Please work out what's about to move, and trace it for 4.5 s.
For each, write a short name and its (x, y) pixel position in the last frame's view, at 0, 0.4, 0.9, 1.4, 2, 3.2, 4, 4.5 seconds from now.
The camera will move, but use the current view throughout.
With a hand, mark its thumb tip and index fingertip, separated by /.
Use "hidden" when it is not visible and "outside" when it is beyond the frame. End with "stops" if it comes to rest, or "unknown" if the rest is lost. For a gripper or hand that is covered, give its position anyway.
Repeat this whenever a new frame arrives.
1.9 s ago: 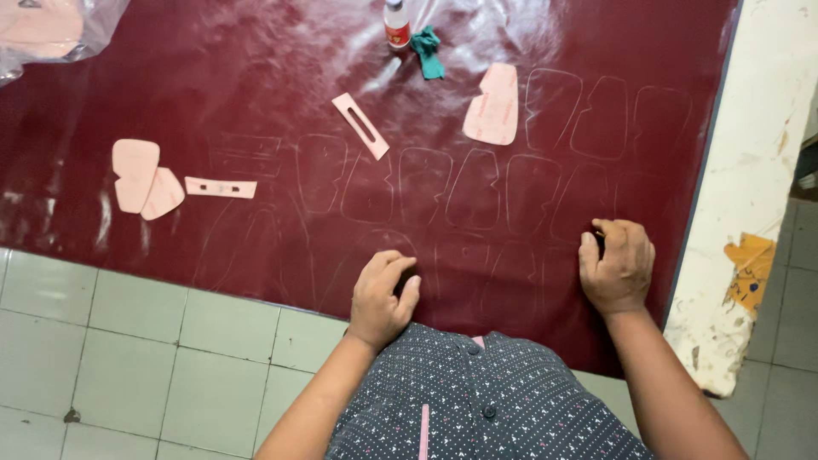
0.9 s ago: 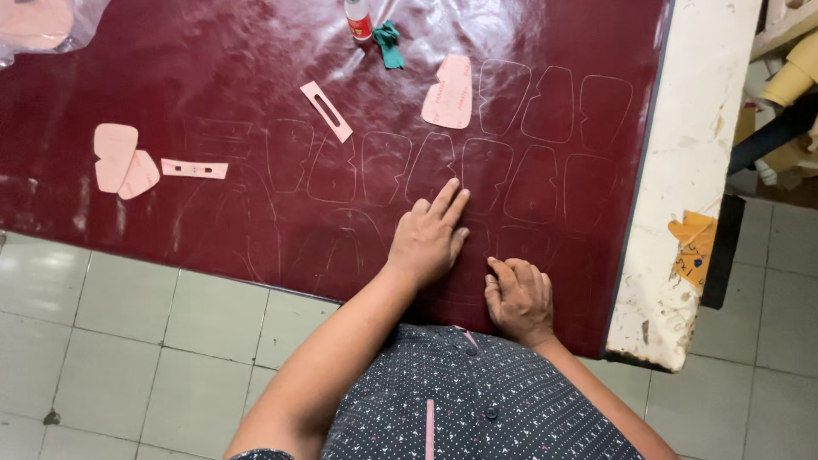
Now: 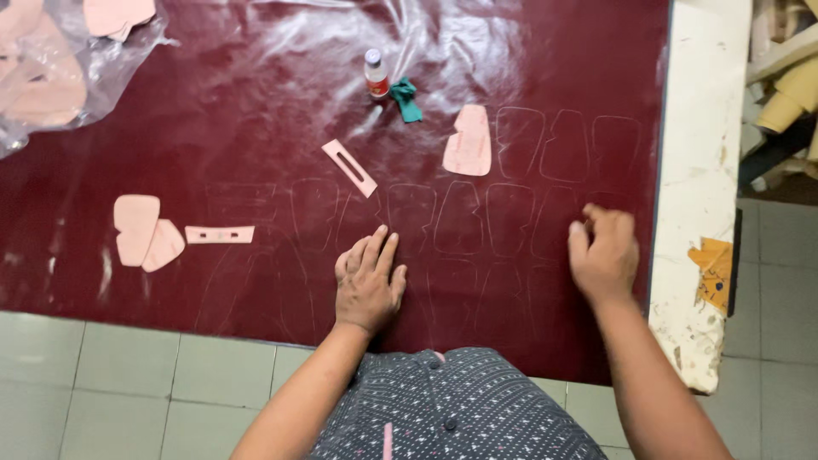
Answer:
pink notched pattern template: (468, 142) (468, 142) (468, 142) (457, 121) (422, 141) stops
green cloth scrap: (406, 100) (406, 100) (406, 100) (389, 104) (370, 108) stops
left hand: (404, 270)/(393, 236) (404, 275)/(393, 242) (440, 233)/(440, 200) (408, 169)/(394, 131) (415, 186)/(412, 150) (413, 188)/(407, 150) (414, 189)/(413, 154) (414, 190)/(420, 161)
right hand: (574, 224)/(586, 208) (563, 194)/(578, 175) (475, 167)/(491, 117) (484, 136)/(496, 131) (449, 180)/(451, 151) (453, 190)/(450, 163) stops

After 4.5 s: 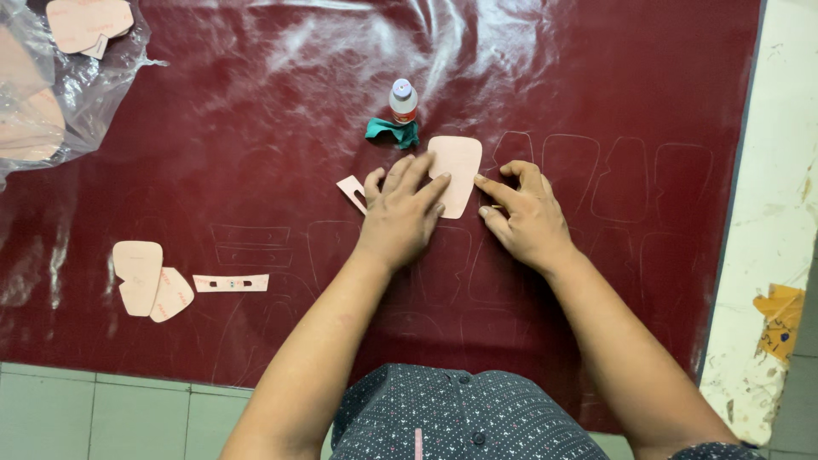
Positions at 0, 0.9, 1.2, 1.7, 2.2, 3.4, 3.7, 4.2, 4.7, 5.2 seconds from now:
left hand: (438, 210)/(446, 178) (493, 233)/(504, 207) (483, 237)/(498, 217) (494, 216)/(497, 195) (471, 201)/(470, 195) (440, 193)/(453, 192) (442, 192)/(454, 190) (445, 192)/(454, 188) (447, 328)/(455, 312) (384, 339)/(389, 332)
right hand: (485, 209)/(479, 181) (434, 188)/(441, 186) (440, 179)/(446, 177) (432, 164)/(439, 162) (440, 125)/(445, 125) (473, 222)/(478, 218) (457, 225)/(462, 218) (472, 225)/(471, 219) (524, 315)/(522, 296) (524, 317)/(524, 305)

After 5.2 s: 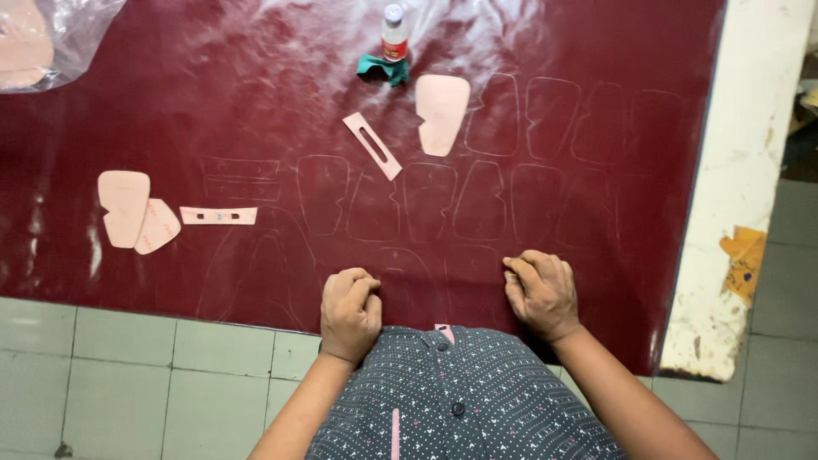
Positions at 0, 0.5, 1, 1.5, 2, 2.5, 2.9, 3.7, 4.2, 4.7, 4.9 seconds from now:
pink notched pattern template: (441, 112) (441, 112) (441, 112) (441, 112) (441, 112) (441, 111) (456, 192) (423, 220) (422, 221) stops
thin gold marking pen: hidden hidden hidden hidden hidden hidden (509, 155) (474, 140) (523, 171) (533, 175) (577, 143)
left hand: (371, 292)/(376, 284) (372, 288)/(376, 280) (399, 288)/(405, 266) (419, 274)/(421, 242) (405, 277)/(408, 246) (446, 196)/(439, 154) (443, 266)/(440, 231) (414, 289)/(411, 257) stops
right hand: (508, 274)/(508, 261) (502, 262)/(508, 241) (488, 253)/(494, 226) (539, 231)/(550, 213) (561, 194)/(580, 170) (495, 195)/(501, 168) (497, 146)/(486, 151) (468, 137)/(458, 136) (513, 167)/(504, 160) (521, 165)/(509, 166) (569, 135)/(561, 126)

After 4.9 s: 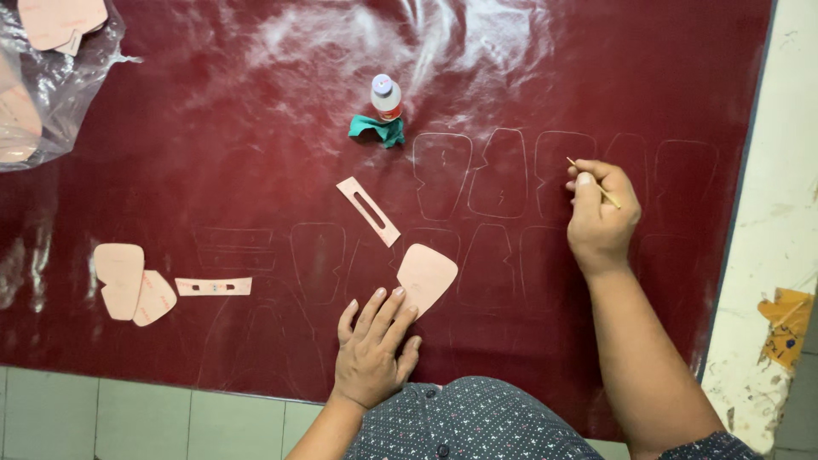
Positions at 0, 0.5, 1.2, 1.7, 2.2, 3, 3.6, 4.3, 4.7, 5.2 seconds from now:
pink notched pattern template: (424, 277) (424, 278) (421, 280) (421, 280) (423, 280) (442, 294) (431, 299) (431, 299) (449, 290) (533, 290)
pink notched pattern template: (120, 279) (120, 279) (120, 279) (120, 279) (120, 279) (120, 279) (120, 279) (156, 248) (152, 247) (249, 324)
pink notched template with red print: (153, 298) (153, 298) (153, 298) (153, 298) (153, 298) (153, 298) (153, 298) (181, 277) (181, 266) (156, 266)
small bottle with red label: (386, 98) (386, 98) (386, 98) (386, 98) (386, 98) (386, 98) (398, 94) (652, 260) (631, 278) (631, 278)
green cloth scrap: (377, 129) (377, 129) (377, 129) (377, 129) (377, 129) (377, 129) (379, 116) (618, 246) (594, 275) (594, 275)
thin gold marking pen: (594, 184) (598, 189) (639, 226) (712, 190) (716, 197) hidden hidden (668, 270) (580, 282) (476, 296)
left hand: (416, 339)/(413, 308) (414, 340)/(410, 310) (409, 339)/(404, 307) (408, 339)/(403, 308) (410, 338)/(405, 306) (377, 314)/(370, 288) (243, 309)/(219, 282) (223, 269)/(173, 250) (187, 255)/(157, 235) (251, 319)/(249, 304)
right hand: (586, 176)/(577, 165) (585, 182)/(572, 180) (631, 216)/(623, 209) (708, 180)/(698, 171) (709, 191)/(698, 184) (494, 271)/(481, 257) (408, 106)/(439, 77) (627, 251)/(653, 249) (492, 296)/(506, 274) (491, 279)/(499, 259)

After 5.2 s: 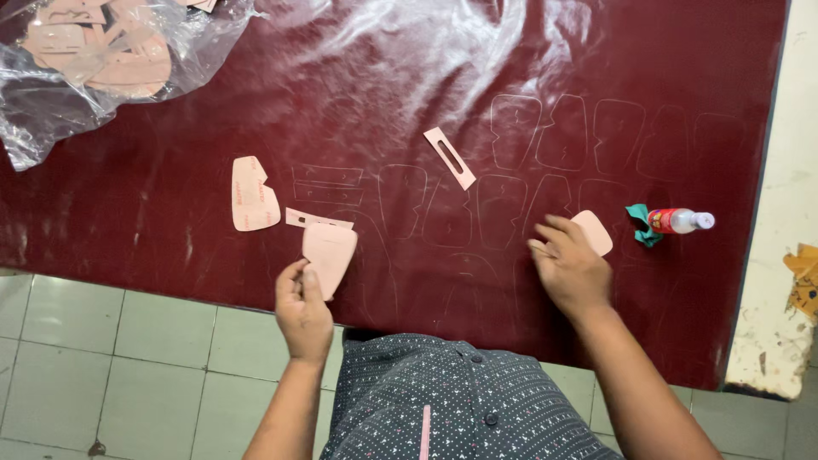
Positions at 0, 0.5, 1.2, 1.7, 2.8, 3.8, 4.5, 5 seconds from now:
pink notched pattern template: (329, 258) (379, 209) (476, 126) (469, 133) (466, 127) stops
thin gold marking pen: (520, 262) (428, 271) (481, 206) (505, 182) (488, 208) (488, 212) stops
left hand: (309, 273)/(306, 261) (361, 230)/(359, 208) (454, 170)/(461, 140) (448, 183)/(448, 139) (440, 181)/(448, 147) (440, 181)/(449, 149) (440, 187)/(457, 160) (442, 185)/(458, 158)
right hand: (533, 248)/(540, 230) (429, 271)/(418, 242) (479, 201)/(485, 180) (478, 175)/(489, 160) (484, 203)/(485, 181) (482, 205)/(485, 187) stops

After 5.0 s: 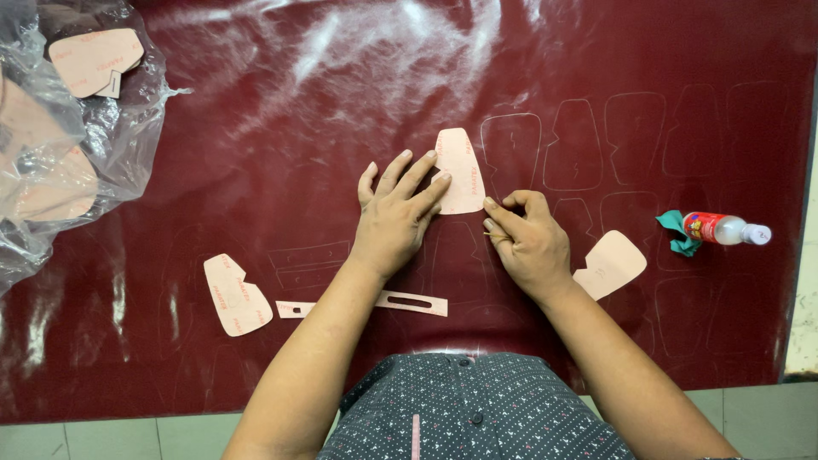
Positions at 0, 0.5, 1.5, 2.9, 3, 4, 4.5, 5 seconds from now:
pink notched pattern template: (459, 171) (460, 168) (463, 169) (467, 171) (466, 171) (465, 169) (449, 165) (407, 180)
thin gold marking pen: (495, 234) (491, 146) hidden (511, 187) (514, 196) (452, 207) (492, 170) hidden
left hand: (437, 209)/(449, 178) (479, 205)/(468, 175) (494, 232)/(492, 202) (457, 196)/(460, 193) (455, 197)/(458, 193) (446, 200)/(460, 192) (419, 194)/(404, 155) (389, 200)/(385, 161)
right hand: (485, 224)/(484, 205) (493, 158)/(488, 151) (455, 170)/(458, 166) (506, 189)/(506, 186) (508, 197)/(508, 194) (459, 208)/(462, 203) (472, 172)/(468, 158) (435, 220)/(431, 185)

